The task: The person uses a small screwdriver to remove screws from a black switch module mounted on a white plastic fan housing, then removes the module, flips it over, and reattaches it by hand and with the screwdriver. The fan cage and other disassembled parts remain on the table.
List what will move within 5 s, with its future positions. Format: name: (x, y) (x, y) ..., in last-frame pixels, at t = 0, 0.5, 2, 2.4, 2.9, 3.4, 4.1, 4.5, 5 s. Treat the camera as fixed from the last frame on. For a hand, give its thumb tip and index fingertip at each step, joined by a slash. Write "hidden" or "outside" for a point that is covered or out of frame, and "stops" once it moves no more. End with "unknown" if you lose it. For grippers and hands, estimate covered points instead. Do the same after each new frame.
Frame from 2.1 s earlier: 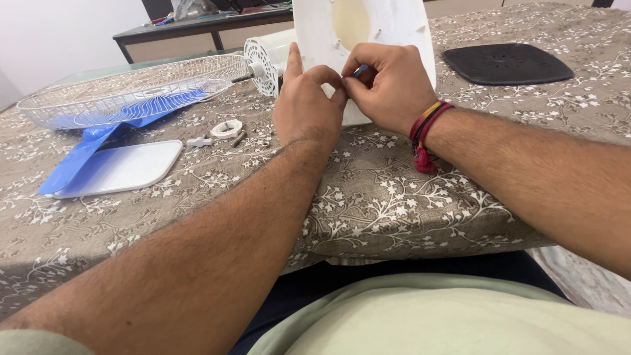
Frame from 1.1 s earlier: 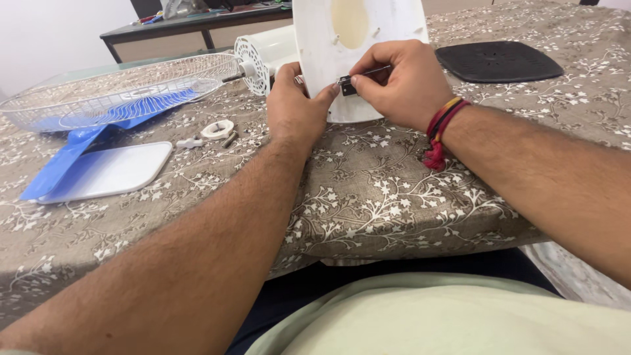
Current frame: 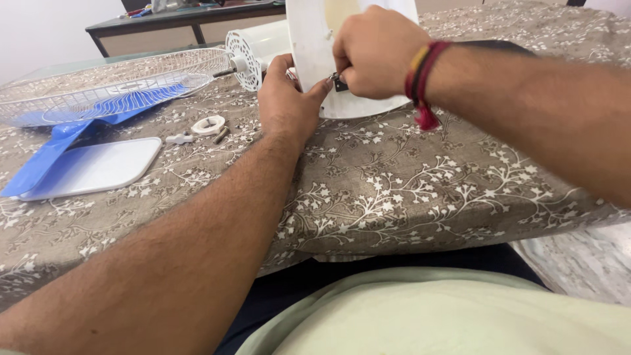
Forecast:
small blue screwdriver: (336, 75) hidden (368, 59) (358, 73) (352, 82) (340, 81) (347, 78) stops
white fan housing with black switch: (335, 43) (316, 39) (352, 45) stops
right hand: (351, 73)/(349, 73) (338, 77)/(340, 78) (378, 74)/(381, 78) (374, 81)/(375, 85) (359, 88)/(362, 89) (357, 88)/(354, 98) (354, 76)/(354, 76) (359, 73)/(358, 69) (359, 73)/(355, 72)

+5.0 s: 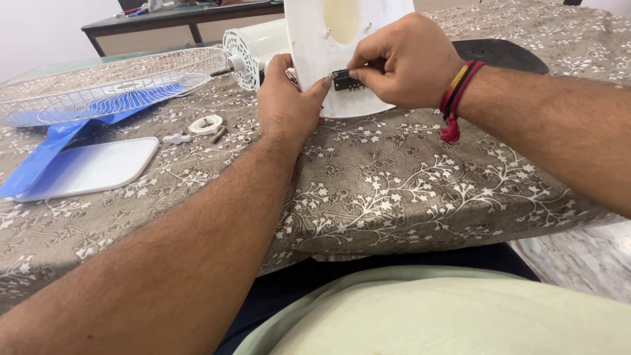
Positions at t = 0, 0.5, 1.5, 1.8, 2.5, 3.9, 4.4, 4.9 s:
small blue screwdriver: (348, 74) (349, 73) (346, 76) (361, 77) (351, 77) (352, 80) (343, 80) (352, 82)
left hand: (327, 82)/(300, 67) (326, 82)/(301, 66) (327, 81)/(302, 72) (329, 83)/(305, 75) stops
right hand: (358, 72)/(354, 71) (360, 75)/(357, 75) (357, 80)/(358, 87) (380, 75)/(373, 85) (363, 79)/(367, 78) (367, 85)/(361, 84) (358, 90)/(351, 94) (364, 86)/(363, 85)

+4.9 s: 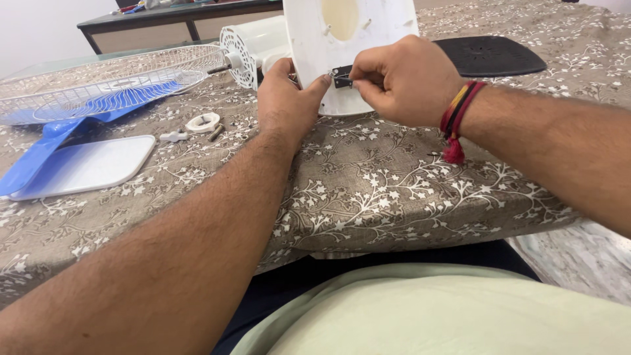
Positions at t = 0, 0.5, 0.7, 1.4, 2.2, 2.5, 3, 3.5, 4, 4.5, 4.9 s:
small blue screwdriver: (349, 80) (346, 71) (342, 68) (337, 80) (345, 68) (344, 65) (345, 69) (345, 73) (366, 75) (357, 78) (355, 74)
right hand: (360, 84)/(360, 83) (363, 73)/(360, 71) (363, 65)/(361, 67) (346, 89)/(342, 94) (360, 62)/(352, 62) (359, 61)/(352, 59) (362, 65)/(353, 69) (361, 70)/(352, 71) (386, 73)/(376, 73) (370, 81)/(363, 76) (370, 76)/(365, 68)

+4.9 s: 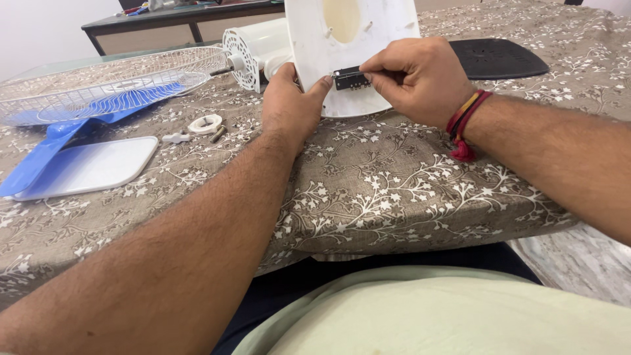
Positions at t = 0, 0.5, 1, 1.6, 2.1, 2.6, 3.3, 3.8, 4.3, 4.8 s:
small blue screwdriver: (357, 74) (347, 64) (348, 80) (354, 66) (343, 78) (340, 73) (335, 73) (345, 73) (356, 72) (365, 81)
white fan housing with black switch: (352, 44) (344, 45) (351, 44) (350, 43) (350, 45) (343, 46) (322, 47) (348, 42) (349, 45) (361, 42)
left hand: (327, 82)/(310, 79) (324, 80)/(309, 77) (326, 79)/(310, 79) (326, 80)/(312, 78) (327, 81)/(309, 79) (325, 81)/(309, 82) (310, 75)/(308, 81) (308, 75)/(307, 81) (307, 67)/(306, 73) (300, 62)/(296, 74)
right hand: (372, 77)/(367, 68) (381, 55)/(375, 60) (360, 93)/(351, 98) (368, 60)/(356, 59) (356, 78)/(354, 78) (357, 69)/(354, 72) (344, 74)/(344, 80) (339, 76)/(335, 65) (359, 63)/(354, 81) (378, 83)/(371, 81)

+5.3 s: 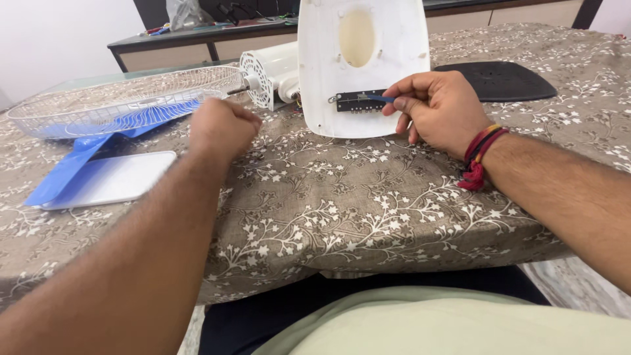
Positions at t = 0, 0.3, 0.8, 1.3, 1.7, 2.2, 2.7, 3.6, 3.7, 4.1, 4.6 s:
small blue screwdriver: (382, 99) (385, 96) (402, 67) (391, 78) (381, 84) (378, 87) (379, 85) (406, 93) (408, 93) (419, 98) (449, 75)
tiny metal screw: hidden hidden hidden (316, 112) hidden hidden hidden hidden (385, 117) (375, 117) (396, 90)
left hand: (256, 128)/(259, 124) (270, 144)/(264, 137) (286, 113)/(281, 95) (306, 109)/(304, 96) (250, 128)/(246, 120) (244, 143)/(245, 131) (252, 143)/(254, 137) (354, 109)/(333, 84) (379, 120)/(361, 100) (370, 113)/(355, 103) (313, 121)/(267, 113)
right hand: (399, 102)/(387, 100) (401, 98)/(390, 96) (412, 72)/(407, 79) (403, 86)/(399, 93) (394, 92)/(392, 99) (391, 94)/(388, 101) (392, 94)/(389, 100) (391, 107)/(380, 98) (391, 115)/(375, 107) (378, 121)/(372, 117) (401, 89)/(403, 88)

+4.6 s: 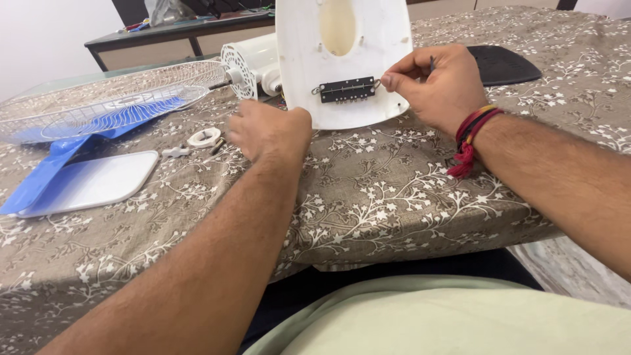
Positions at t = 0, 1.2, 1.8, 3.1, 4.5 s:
small blue screwdriver: (433, 64) (405, 85) (400, 87) (384, 79) (356, 93)
white fan housing with black switch: (344, 54) (358, 69) (361, 73) (360, 67) (356, 69)
tiny metal screw: (380, 81) (357, 106) (351, 110) (335, 106) hidden
left hand: (295, 115)/(247, 108) (329, 109)/(310, 91) (335, 115)/(309, 102) (330, 110)/(313, 91) (334, 112)/(310, 94)
right hand: (385, 79)/(387, 78) (360, 111)/(364, 105) (355, 117)/(356, 110) (336, 111)/(340, 106) (365, 94)/(365, 99)

